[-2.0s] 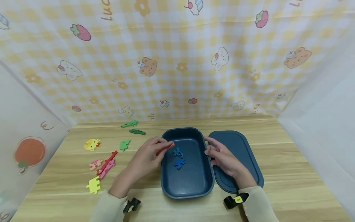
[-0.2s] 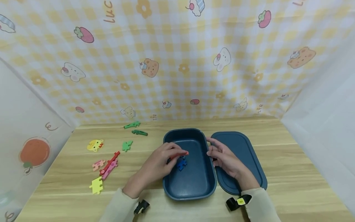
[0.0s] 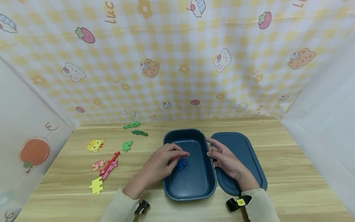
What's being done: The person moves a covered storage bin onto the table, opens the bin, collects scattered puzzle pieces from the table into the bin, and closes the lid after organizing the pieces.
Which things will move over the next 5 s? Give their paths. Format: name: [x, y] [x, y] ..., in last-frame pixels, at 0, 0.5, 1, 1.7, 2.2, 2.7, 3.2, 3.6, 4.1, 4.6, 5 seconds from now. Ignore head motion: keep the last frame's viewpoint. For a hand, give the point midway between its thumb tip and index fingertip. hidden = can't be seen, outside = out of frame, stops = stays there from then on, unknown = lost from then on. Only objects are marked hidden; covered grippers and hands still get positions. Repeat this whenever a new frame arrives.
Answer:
long magenta puzzle piece: [110, 170] [110, 170] [110, 170] [110, 170] [110, 170] [110, 170] [111, 167] [111, 168] [113, 167] [115, 166] [118, 165]
left hand: [181, 158] [177, 155] [173, 153] [151, 160] [133, 165] [113, 164] [111, 167] [111, 168] [112, 167] [114, 167] [118, 166]

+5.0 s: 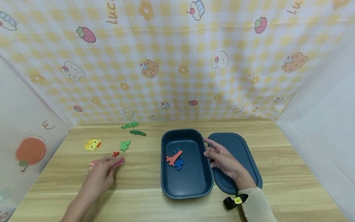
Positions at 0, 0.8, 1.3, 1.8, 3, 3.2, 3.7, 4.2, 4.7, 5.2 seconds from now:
long magenta puzzle piece: [118, 163] [132, 153] [142, 146] [151, 143] [171, 146] [173, 147] [181, 153] [185, 156] [188, 156] [189, 154]
left hand: [116, 165] [131, 154] [142, 147] [151, 143] [171, 147] [172, 148] [180, 153] [184, 156] stops

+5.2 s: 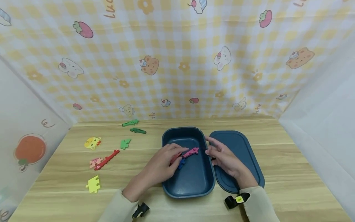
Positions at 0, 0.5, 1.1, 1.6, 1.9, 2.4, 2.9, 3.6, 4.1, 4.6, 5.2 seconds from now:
yellow square puzzle piece: [93, 184] [93, 184] [93, 184] [93, 184] [93, 184] [93, 184] [93, 184] [95, 182] [95, 182] [95, 181] [100, 180]
left hand: [184, 155] [174, 151] [149, 159] [132, 164] [124, 165] [106, 169] [98, 175] [97, 181] [97, 180] [97, 179] [104, 177]

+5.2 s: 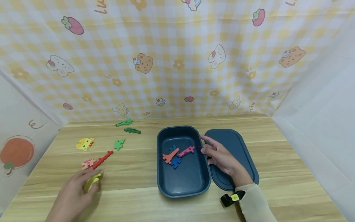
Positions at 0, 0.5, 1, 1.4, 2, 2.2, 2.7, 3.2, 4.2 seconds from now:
yellow square puzzle piece: [93, 182] [100, 176] [112, 166] [123, 158] [137, 150] [144, 146] [149, 145] [157, 146] [168, 148]
left hand: [97, 179] [105, 172] [116, 163] [127, 154] [142, 147] [150, 144] [154, 142] [162, 145] [173, 146]

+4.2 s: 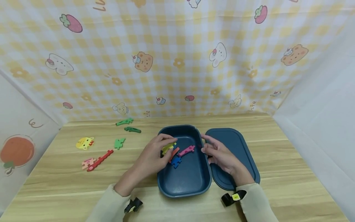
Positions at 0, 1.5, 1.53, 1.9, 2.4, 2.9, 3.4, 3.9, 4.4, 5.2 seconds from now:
yellow square puzzle piece: [168, 148] [174, 150] [174, 150] [180, 160] stops
left hand: [174, 146] [179, 149] [179, 149] [181, 148] [174, 146] [159, 143] [126, 153] [109, 153] [107, 155] [105, 159]

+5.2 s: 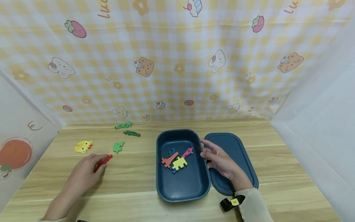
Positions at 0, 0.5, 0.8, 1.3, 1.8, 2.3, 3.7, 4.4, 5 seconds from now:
long red puzzle piece: [103, 162] [103, 162] [103, 160] [107, 159] [107, 158] [109, 159] [113, 156] [124, 158] [133, 155]
left hand: [104, 162] [103, 162] [103, 160] [105, 160] [105, 157] [107, 158] [109, 157] [119, 158] [129, 154]

